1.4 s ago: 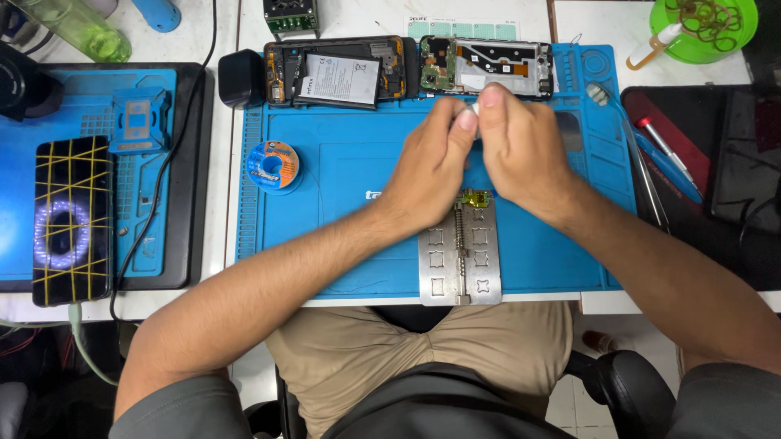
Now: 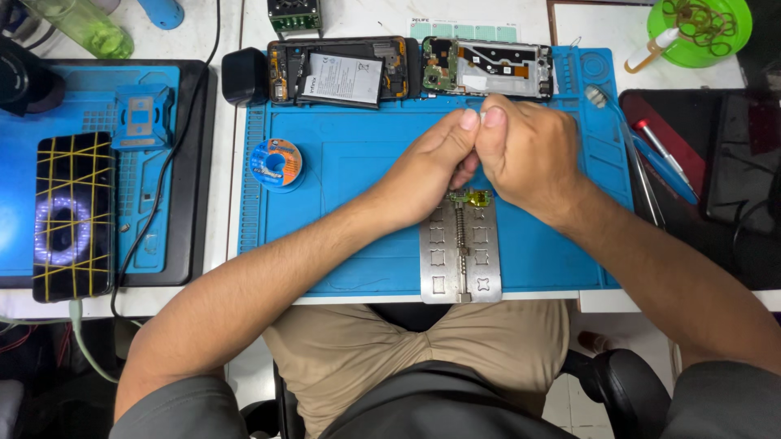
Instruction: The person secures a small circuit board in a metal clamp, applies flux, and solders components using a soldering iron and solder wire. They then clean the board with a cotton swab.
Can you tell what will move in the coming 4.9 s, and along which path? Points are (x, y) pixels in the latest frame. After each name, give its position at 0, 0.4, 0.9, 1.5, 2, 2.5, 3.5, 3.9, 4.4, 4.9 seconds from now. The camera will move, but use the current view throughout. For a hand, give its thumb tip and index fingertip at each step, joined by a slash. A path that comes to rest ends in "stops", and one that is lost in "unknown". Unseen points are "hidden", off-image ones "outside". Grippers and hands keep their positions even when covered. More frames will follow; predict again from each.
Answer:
small jar of grey solder paste: hidden hidden (493, 174) (485, 222) (482, 225) (475, 221) (463, 216) (459, 216) (454, 218) (449, 227)
small round white jar lid: (482, 116) (491, 137) (503, 167) (490, 198) (491, 202) (486, 202) (469, 201) (469, 203) (463, 202) (460, 212)
left hand: (472, 114)/(480, 152) (470, 117)/(466, 176) (490, 202)/(487, 157) (482, 238)/(483, 209) (475, 240)/(484, 214) (469, 230)/(476, 205) (463, 225)/(452, 193) (458, 222)/(450, 187) (444, 202)/(453, 180) (431, 199)/(451, 186)
right hand: (485, 110)/(495, 133) (475, 129)/(485, 138) (512, 183)/(500, 147) (501, 214)/(490, 188) (499, 212)/(486, 194) (494, 211)/(486, 193) (475, 227)/(467, 201) (472, 229)/(465, 210) (472, 225)/(450, 201) (469, 237)/(451, 214)

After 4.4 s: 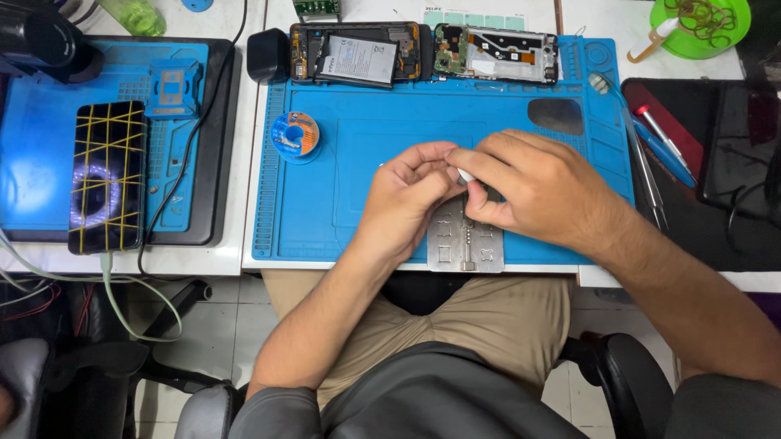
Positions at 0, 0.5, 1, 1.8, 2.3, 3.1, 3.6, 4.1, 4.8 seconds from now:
small jar of grey solder paste: (456, 176) (452, 180) (405, 153) (418, 135) (414, 130) (414, 127) (446, 124) (447, 134) (449, 136)
small round white jar lid: (466, 176) (462, 179) (497, 103) (482, 113) stops
long thin metal scalpel tool: (648, 176) (648, 176) (649, 176) (650, 177) (590, 241) (574, 68) (565, 128) (567, 150) (565, 140)
left hand: (448, 168)/(457, 149) (436, 163)/(455, 154) (410, 167)/(407, 134) (420, 157)/(417, 111) (482, 238)/(485, 237) (416, 148)/(414, 113) (442, 155)/(448, 111) (446, 164)/(450, 122) (445, 168)/(450, 126)
right hand: (473, 183)/(453, 158) (470, 190)/(454, 163) (493, 119)/(497, 89) (648, 190)/(656, 165) (542, 247)/(561, 229) (517, 86)/(536, 74) (500, 141)/(513, 124) (492, 158)/(501, 143) (496, 156)/(507, 142)

